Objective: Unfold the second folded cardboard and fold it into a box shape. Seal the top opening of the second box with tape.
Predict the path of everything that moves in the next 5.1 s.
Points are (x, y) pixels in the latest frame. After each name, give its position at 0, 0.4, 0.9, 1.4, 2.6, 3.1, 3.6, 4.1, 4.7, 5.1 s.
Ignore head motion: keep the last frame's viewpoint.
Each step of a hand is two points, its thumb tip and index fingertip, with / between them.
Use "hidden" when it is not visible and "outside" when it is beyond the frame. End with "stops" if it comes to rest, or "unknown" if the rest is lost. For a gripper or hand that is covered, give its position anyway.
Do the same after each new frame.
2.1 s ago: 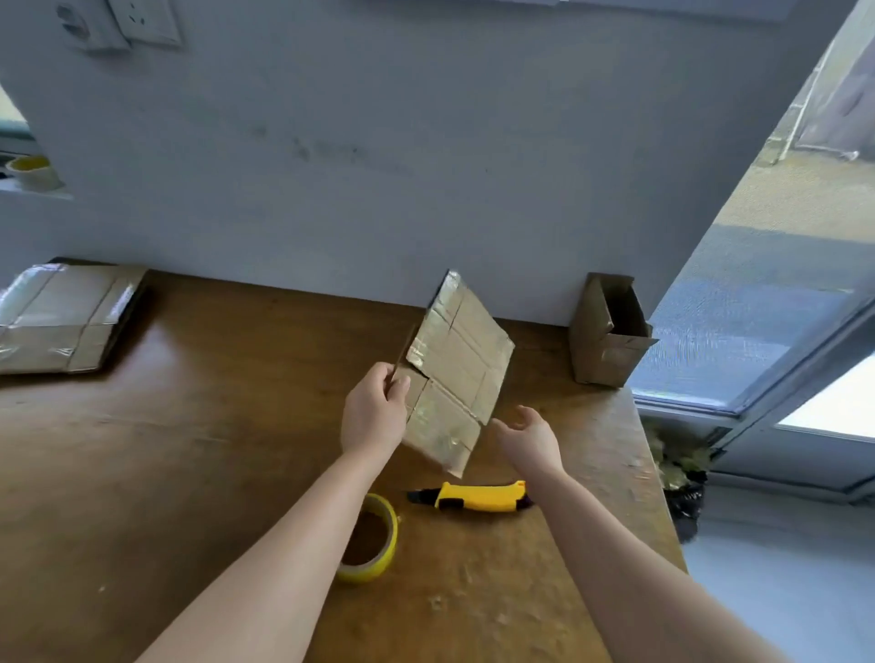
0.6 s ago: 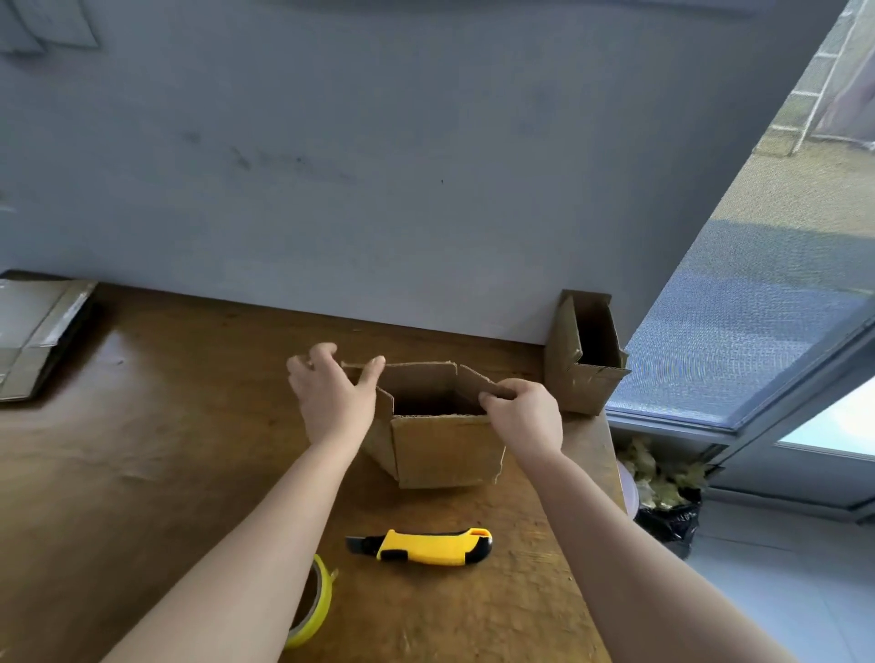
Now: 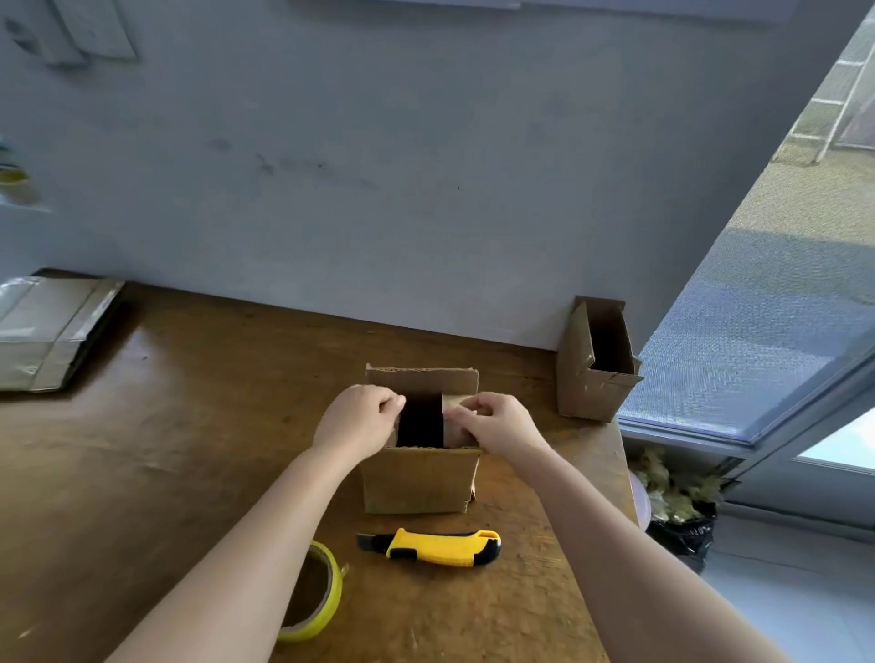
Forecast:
small cardboard box: (421, 444) (414, 448) (412, 461) (406, 463) (407, 479) (402, 469) stops
yellow tape roll: (306, 591) (306, 591) (306, 591) (306, 591) (403, 434) (403, 424) (405, 418) (416, 421) (408, 418) (402, 421)
left hand: (403, 392)/(402, 415) (400, 440)/(394, 382) (389, 436)/(387, 416) (380, 434)/(378, 417) (381, 417)/(387, 397) (380, 424)/(397, 400) (374, 404)/(383, 405) (363, 412)/(367, 409) (325, 436)/(333, 433) (336, 441)/(338, 439)
right hand: (447, 403)/(454, 409) (437, 401)/(445, 417) (448, 438)/(462, 425) (437, 447)/(426, 435) (441, 459)/(417, 422) (383, 421)/(392, 425) (382, 424)/(399, 423) (371, 406)/(403, 413) stops

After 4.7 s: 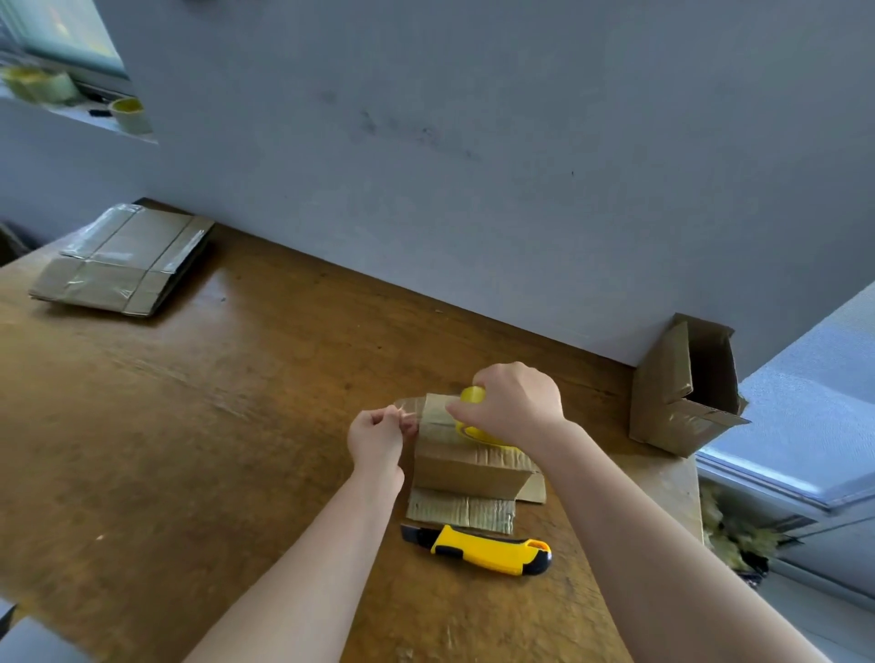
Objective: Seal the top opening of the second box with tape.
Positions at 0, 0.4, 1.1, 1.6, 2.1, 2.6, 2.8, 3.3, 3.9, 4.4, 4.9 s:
small cardboard box: (468, 462) (468, 462) (468, 459) (471, 460) (476, 461) (477, 462) (477, 461) (480, 456) (481, 456) (492, 455) (462, 440)
yellow tape roll: (481, 416) (474, 416) (472, 417) (473, 418) (488, 415) (531, 420) (545, 425) (576, 454) (569, 468) (571, 475) (525, 489)
left hand: (390, 413)/(398, 412) (398, 420)/(399, 417) (414, 420)/(396, 434) (406, 391)/(418, 405) (423, 394)/(435, 394) (422, 395)/(429, 395) (421, 395)/(426, 394) (423, 394)/(427, 393) (462, 405)/(437, 396) (516, 467)/(490, 404) (467, 416)/(442, 367)
right hand: (448, 395)/(480, 404) (447, 399)/(477, 406) (445, 400)/(476, 408) (442, 397)/(471, 401) (448, 385)/(480, 412) (500, 383)/(528, 410) (505, 392)/(539, 413) (522, 407)/(567, 438) (522, 418)/(544, 426) (523, 421)/(549, 451) (504, 439)/(513, 465)

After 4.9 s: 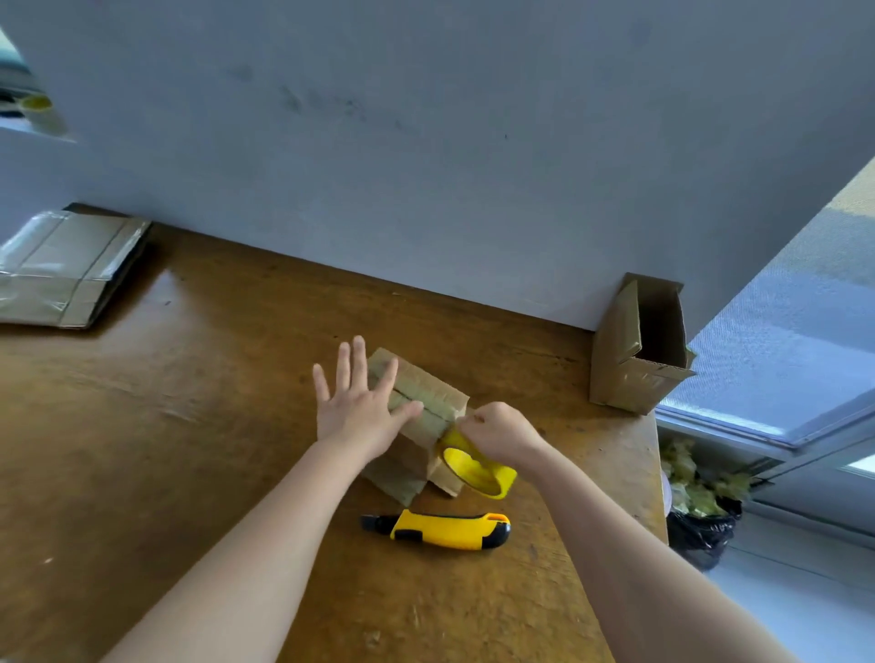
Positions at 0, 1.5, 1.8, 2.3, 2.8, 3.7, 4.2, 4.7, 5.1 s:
small cardboard box: (413, 421) (377, 387) (374, 384) (364, 383) stops
yellow tape roll: (477, 463) (412, 478) (409, 479) (401, 480) (363, 466) (362, 477) (361, 478) (350, 489) (349, 489)
yellow and black utility knife: (440, 529) (440, 529) (440, 529) (440, 529) (468, 512) (434, 420) (434, 415) (454, 454) (442, 498)
left hand: (418, 396)/(392, 350) (397, 411)/(379, 353) (382, 395)/(362, 372) (380, 436)/(390, 440) (360, 419)/(362, 420) (363, 428)/(366, 434) (364, 429)/(365, 435) (363, 437)/(363, 442) (366, 436)/(366, 440)
right hand: (457, 416)/(469, 441) (393, 452)/(399, 457) (394, 460)/(395, 457) (386, 488)/(414, 468) (461, 526)/(467, 495) (391, 409)/(422, 420) (383, 411)/(425, 418) (405, 445)/(437, 443) (404, 470)/(435, 449)

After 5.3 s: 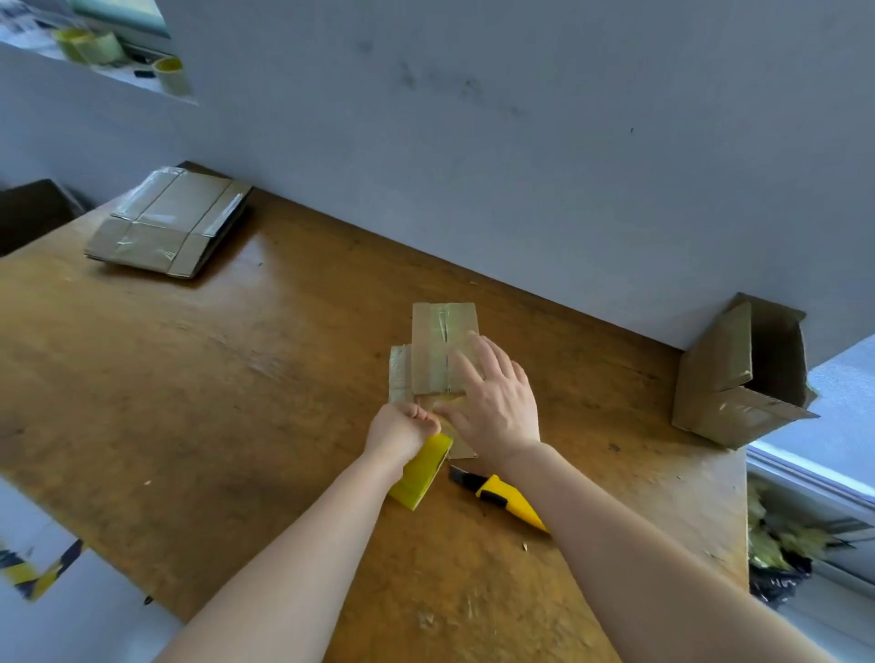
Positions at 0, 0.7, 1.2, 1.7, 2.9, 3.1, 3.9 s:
small cardboard box: (443, 369) (444, 371) (441, 375) (443, 376) (447, 370) (446, 369) (471, 345)
yellow tape roll: (420, 469) (384, 470) (387, 491) (395, 490) (399, 505) stops
left hand: (433, 417)/(428, 428) (425, 434)/(430, 435) (441, 524)/(435, 498) (439, 536)/(442, 490) (442, 409)/(424, 343) (437, 400)/(420, 337) (437, 352)/(413, 349)
right hand: (433, 405)/(450, 351) (454, 404)/(438, 359) (460, 413)/(448, 365) (460, 411)/(449, 359) (456, 410)/(465, 367) (467, 410)/(469, 354) (492, 347)/(485, 343)

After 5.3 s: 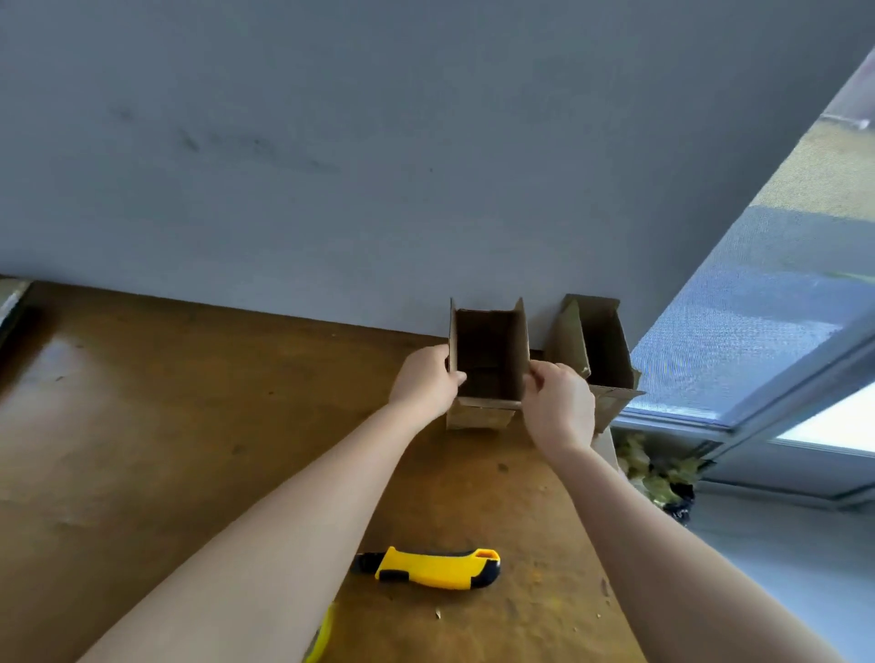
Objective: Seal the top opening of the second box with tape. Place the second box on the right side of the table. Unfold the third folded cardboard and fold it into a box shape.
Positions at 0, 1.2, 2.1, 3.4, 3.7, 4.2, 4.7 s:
small cardboard box: (487, 366) (509, 351) (519, 356) stops
larger cardboard box: (8, 301) (8, 301) (8, 301) (8, 301) outside outside outside
left hand: (462, 368)/(445, 339) (334, 419)/(322, 389) outside outside outside outside outside
right hand: (534, 371)/(530, 363) (487, 424)/(495, 390) outside outside outside outside (5, 485)/(60, 467)

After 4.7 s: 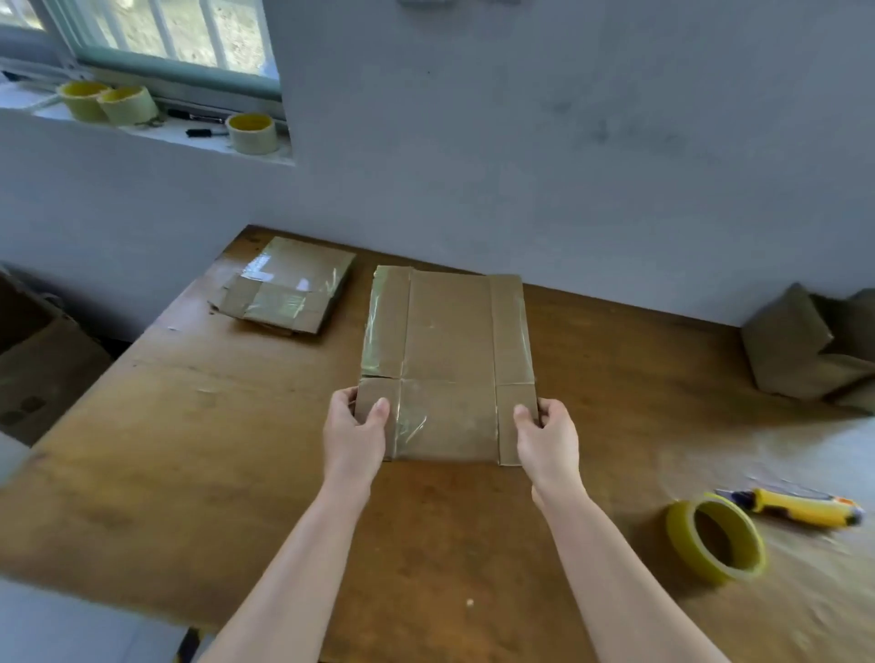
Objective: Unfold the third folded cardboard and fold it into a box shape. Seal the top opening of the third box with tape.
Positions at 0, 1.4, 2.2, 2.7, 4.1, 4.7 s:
larger cardboard box: (447, 365) (769, 404) (772, 402) (728, 400) (716, 404) (711, 404)
left hand: (379, 397)/(368, 388) (716, 432)/(682, 420) (781, 381)/(761, 390) (782, 368)/(716, 345) (745, 382)/(713, 364) (704, 495)/(717, 494)
right hand: (522, 404)/(534, 396) outside (874, 389)/outside (807, 387)/(796, 359) (792, 390)/(774, 367) (795, 391)/(774, 363)

